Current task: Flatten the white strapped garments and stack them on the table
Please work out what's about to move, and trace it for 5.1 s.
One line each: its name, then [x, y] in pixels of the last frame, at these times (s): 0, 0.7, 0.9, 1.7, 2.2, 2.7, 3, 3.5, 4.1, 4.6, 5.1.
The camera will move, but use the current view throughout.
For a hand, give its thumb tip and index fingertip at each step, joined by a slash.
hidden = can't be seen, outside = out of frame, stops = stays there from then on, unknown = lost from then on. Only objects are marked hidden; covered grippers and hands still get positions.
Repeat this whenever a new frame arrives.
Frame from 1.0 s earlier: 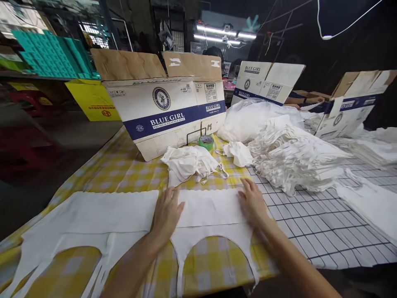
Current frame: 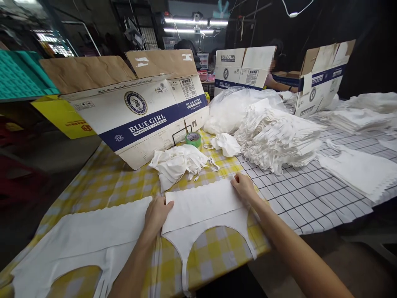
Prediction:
white strapped camisole top: [205, 210] [205, 202] [207, 201] [202, 205] [201, 209] [197, 210] [195, 214] [198, 209] [195, 206] stops
left hand: [172, 200]/[167, 208] [197, 216]/[197, 200] [203, 216]/[203, 199] [251, 230]/[249, 207] unknown
right hand: [234, 181]/[236, 183] [246, 209]/[240, 195] [268, 238]/[262, 238] outside outside [312, 239]/[307, 252] [264, 232]/[262, 242] [242, 229]/[237, 226] [230, 200]/[229, 203] [229, 200]/[228, 203] [226, 199]/[225, 202]

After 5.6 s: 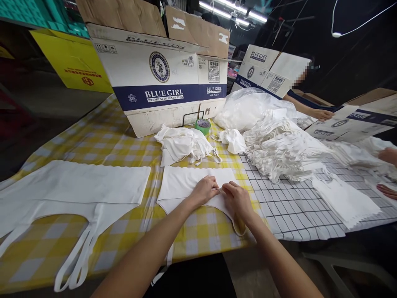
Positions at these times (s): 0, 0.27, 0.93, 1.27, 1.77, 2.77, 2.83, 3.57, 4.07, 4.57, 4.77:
white strapped camisole top: [194, 187] [194, 187] [202, 194] [201, 193] [199, 192] [199, 190] [199, 190] [194, 200] [192, 202] [187, 201] [186, 200]
left hand: [221, 191]/[221, 192] [220, 192]/[221, 193] [185, 197]/[189, 183] [168, 188]/[167, 178] [167, 176]/[162, 181] [157, 209]/[160, 190] [157, 213]/[162, 193] [178, 238]/[181, 210] [177, 238]/[180, 210] [182, 234]/[189, 217] [183, 235]/[190, 234]
right hand: [227, 189]/[224, 194] [228, 194]/[225, 196] [249, 260]/[246, 263] [252, 249]/[252, 240] [231, 177]/[235, 181] [212, 222]/[208, 223] [201, 260]/[195, 264] outside [226, 285]/[219, 277] [199, 241]/[195, 256] [193, 236]/[191, 254]

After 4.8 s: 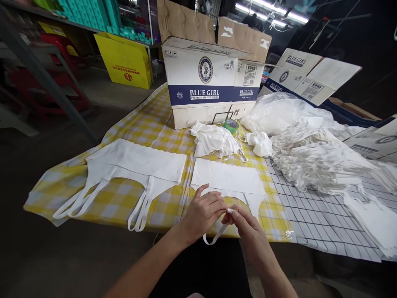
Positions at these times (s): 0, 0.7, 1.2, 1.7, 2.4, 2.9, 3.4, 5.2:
white strapped camisole top: [227, 181] [228, 180] [232, 176] [234, 176] [234, 175] [230, 177] [239, 176] [203, 213]
left hand: [224, 208]/[228, 209] [216, 189]/[219, 184] [216, 183]/[217, 183] [217, 182]/[217, 183] [215, 182]/[216, 184] [201, 164]/[197, 161] [205, 161]/[204, 162] unknown
right hand: [236, 209]/[231, 223] [225, 190]/[222, 192] [224, 184]/[221, 187] [224, 182]/[222, 185] [221, 182]/[218, 184] [253, 179]/[253, 175] [257, 171]/[256, 171] [301, 227]/[290, 233]

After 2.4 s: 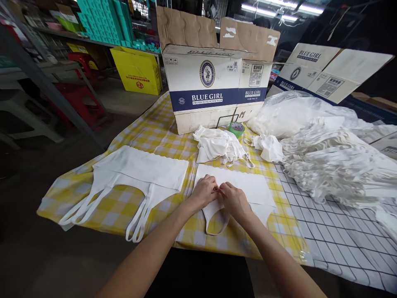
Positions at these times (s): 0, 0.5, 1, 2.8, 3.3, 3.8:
white strapped camisole top: [236, 187] [230, 189] [235, 188] [175, 239] [141, 178] [146, 174]
left hand: [218, 191]/[219, 193] [203, 171]/[200, 167] [207, 169]/[206, 169] unknown
right hand: [223, 191]/[221, 194] [259, 189]/[261, 184] [264, 180]/[264, 179] [313, 265]/[299, 271] [182, 170]/[182, 176] [184, 165]/[184, 169]

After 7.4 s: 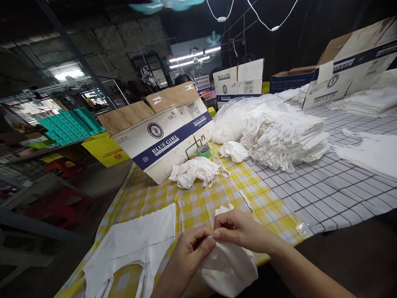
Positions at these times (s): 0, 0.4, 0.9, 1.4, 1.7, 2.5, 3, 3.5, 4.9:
white strapped camisole top: [228, 263] [208, 271] [206, 261] [203, 260] [201, 260] [199, 251] [205, 237] [198, 266] [203, 190]
left hand: [212, 241]/[215, 250] [159, 235]/[159, 237] [167, 218]/[170, 222] [183, 244]/[187, 233] [184, 265]/[190, 263] [187, 204]/[190, 202] [188, 204]/[195, 193] [161, 212]/[173, 202] [36, 228]/[71, 226]
right hand: [217, 238]/[224, 242] [232, 268]/[248, 269] [231, 200]/[228, 197] [213, 296]/[212, 276] [214, 287]/[214, 276] [220, 295]/[206, 260] [206, 268]/[201, 261] [237, 280]/[229, 264] [304, 121]/[301, 112]

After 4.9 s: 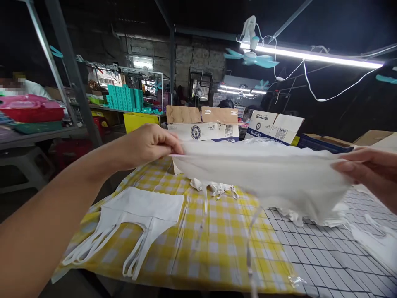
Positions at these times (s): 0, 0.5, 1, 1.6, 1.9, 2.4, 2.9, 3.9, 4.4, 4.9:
white strapped camisole top: [264, 174] [273, 187] [244, 214] [222, 223] [224, 220] [223, 221] [223, 221] [224, 231] [221, 231] [220, 235]
left hand: [175, 152]/[180, 160] [148, 148]/[145, 155] [190, 179]/[180, 185] [197, 197]/[195, 199] [197, 195]/[199, 194] [193, 214]/[199, 208] [188, 215]/[197, 212] [186, 232]/[195, 222] [186, 232]/[195, 224] [192, 215]/[185, 220]

